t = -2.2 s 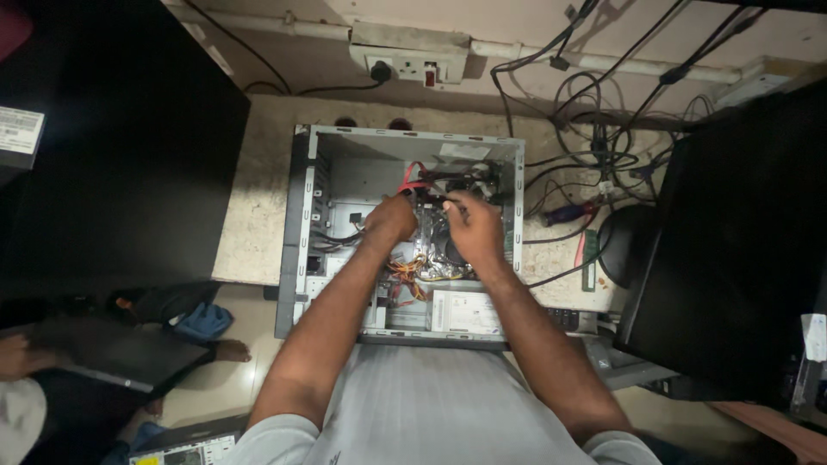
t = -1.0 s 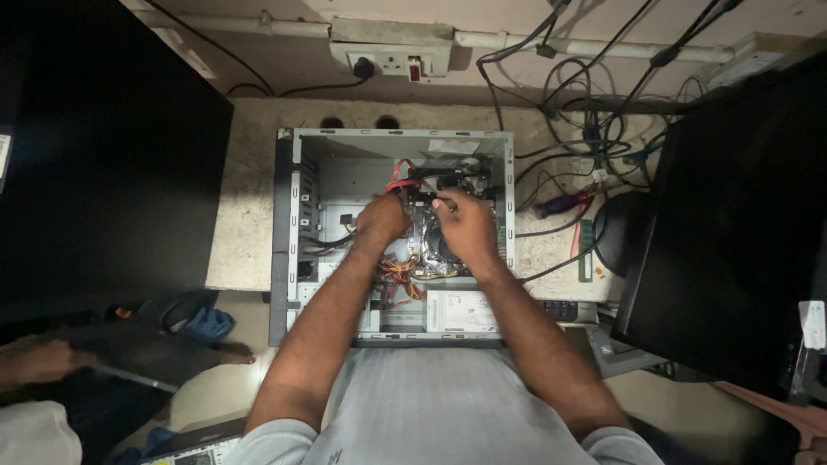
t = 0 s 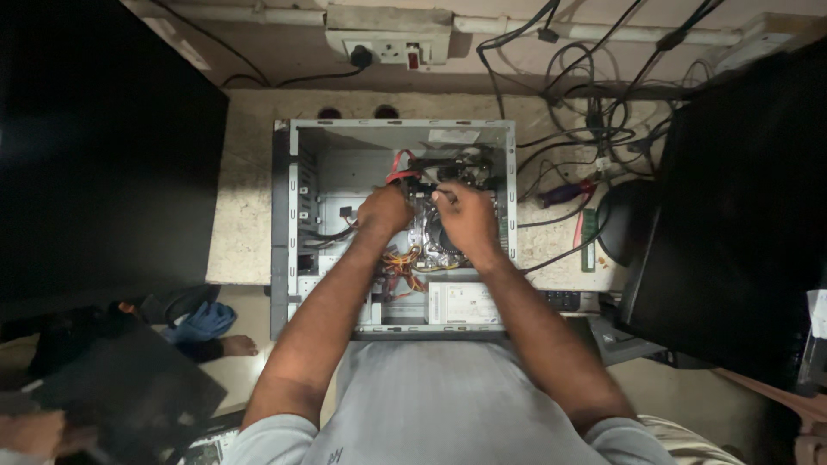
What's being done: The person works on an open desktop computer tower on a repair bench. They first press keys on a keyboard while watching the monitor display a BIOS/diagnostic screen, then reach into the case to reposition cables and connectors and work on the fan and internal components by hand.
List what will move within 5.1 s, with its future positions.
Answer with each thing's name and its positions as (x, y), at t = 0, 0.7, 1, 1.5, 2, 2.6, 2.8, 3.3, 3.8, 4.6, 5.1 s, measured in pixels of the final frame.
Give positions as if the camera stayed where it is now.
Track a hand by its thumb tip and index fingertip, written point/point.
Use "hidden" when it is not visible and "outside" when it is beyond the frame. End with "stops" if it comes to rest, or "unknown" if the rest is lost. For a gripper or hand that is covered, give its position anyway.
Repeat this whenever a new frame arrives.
left hand: (409, 210)/(398, 203) (404, 210)/(395, 202) (401, 210)/(395, 204) (408, 208)/(402, 201) (408, 208)/(404, 202) (404, 213)/(395, 212) (405, 220)/(395, 219) (405, 224)/(396, 223) stops
right hand: (433, 196)/(438, 186) (435, 194)/(440, 186) (438, 194)/(440, 185) (435, 194)/(439, 188) (437, 194)/(440, 187) (437, 194)/(441, 187) (438, 192)/(443, 184) (439, 189)/(444, 181) (438, 197)/(443, 161) (448, 190)/(448, 177) (456, 188)/(455, 177)

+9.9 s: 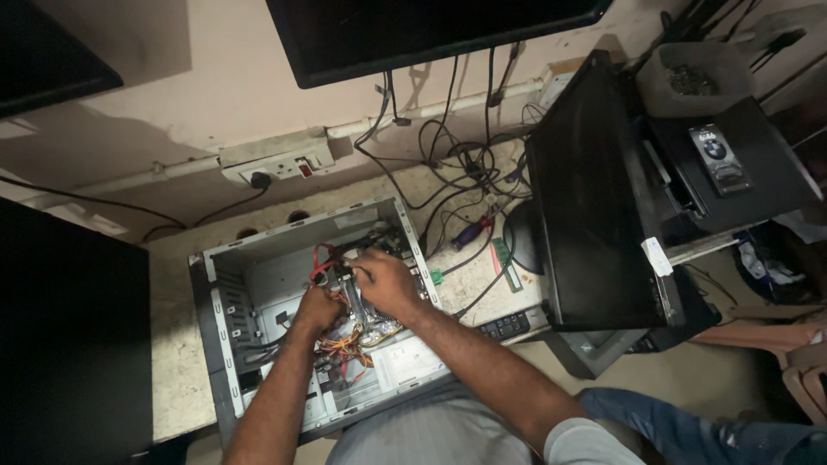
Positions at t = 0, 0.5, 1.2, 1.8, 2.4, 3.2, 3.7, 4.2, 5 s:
left hand: (342, 307)/(343, 309) (346, 305)/(341, 306) (339, 303)/(340, 302) (351, 291)/(347, 300) (348, 295)/(347, 302) (343, 287)/(342, 280) (351, 294)/(347, 284) (346, 288)/(339, 284) (344, 281)/(342, 277)
right hand: (357, 272)/(349, 260) (357, 272)/(351, 263) (354, 277)/(351, 270) (353, 278)/(348, 271) (351, 275)/(348, 270) (355, 285)/(357, 280) (359, 284)/(359, 279) (362, 284)/(362, 279) (370, 270)/(373, 265)

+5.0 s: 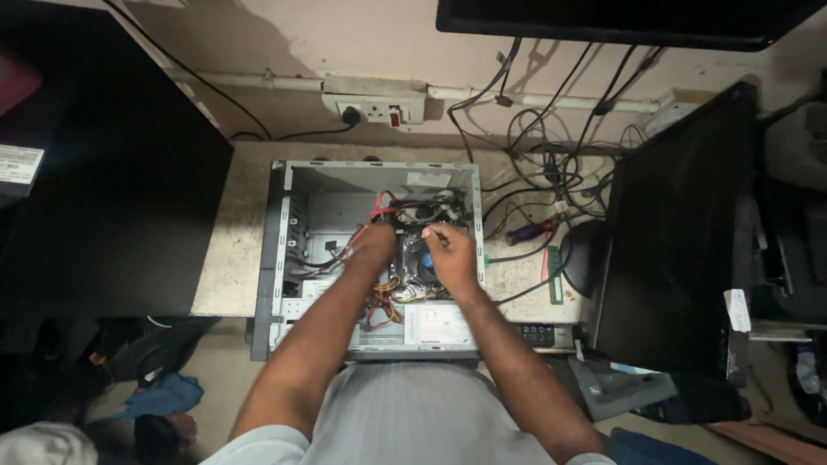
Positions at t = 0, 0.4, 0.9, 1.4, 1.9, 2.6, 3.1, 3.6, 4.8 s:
left hand: (391, 237)/(390, 233) (381, 246)/(383, 244) (381, 255)/(381, 255) (383, 249)/(384, 248) (391, 251)/(391, 251) (390, 249)/(390, 248) (431, 237)/(426, 234) (457, 224)/(454, 228) (447, 229)/(447, 229)
right hand: (425, 232)/(428, 229) (424, 231)/(426, 229) (424, 229)/(425, 227) (425, 229)/(426, 229) (418, 236)/(421, 233) (398, 272)/(406, 273) (399, 282)/(404, 275) (392, 271)/(392, 261) (387, 285)/(387, 270)

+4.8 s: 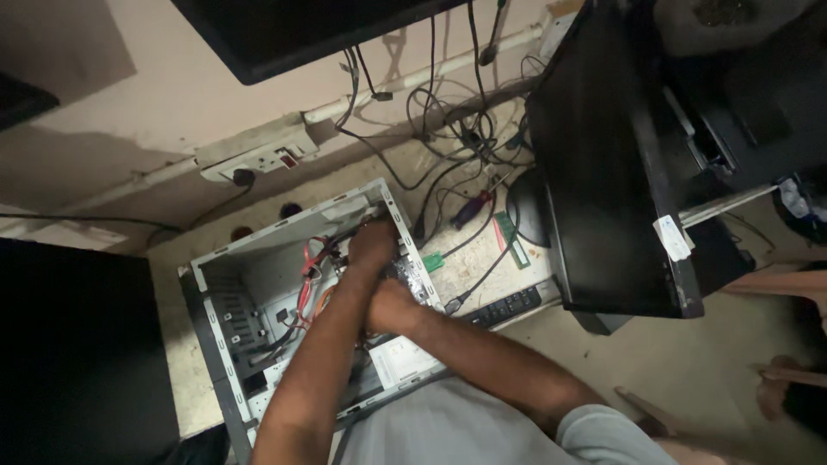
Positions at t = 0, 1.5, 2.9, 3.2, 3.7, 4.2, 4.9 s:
left hand: (392, 238)/(393, 237) (359, 270)/(357, 266) (362, 323)/(365, 322) (339, 322)/(336, 310) (332, 319)/(317, 324) (359, 301)/(360, 300) (365, 301)/(361, 295)
right hand: (356, 322)/(352, 305) (389, 265)/(383, 259) (405, 248)/(391, 244) (404, 246)/(391, 244) (398, 261)/(386, 255) (360, 371)/(353, 360) (369, 356)/(359, 353)

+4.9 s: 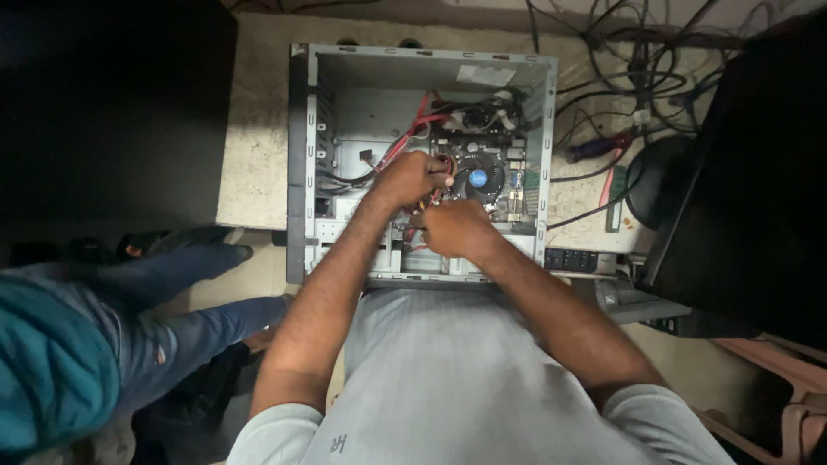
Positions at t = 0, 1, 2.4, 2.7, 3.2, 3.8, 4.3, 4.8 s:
red SATA cable bundle: (420, 123) (420, 123) (424, 124) (425, 114) (417, 118) (408, 137) stops
left hand: (451, 183)/(446, 176) (438, 163)/(427, 174) (419, 108)/(420, 100) (417, 127)/(418, 116) (412, 130)/(406, 107) (369, 151)/(370, 144) (394, 130)/(392, 102) (371, 168)/(371, 160)
right hand: (429, 236)/(418, 229) (418, 221)/(415, 219) (442, 205)/(440, 197) (439, 208)/(437, 199) (443, 204)/(441, 195) stops

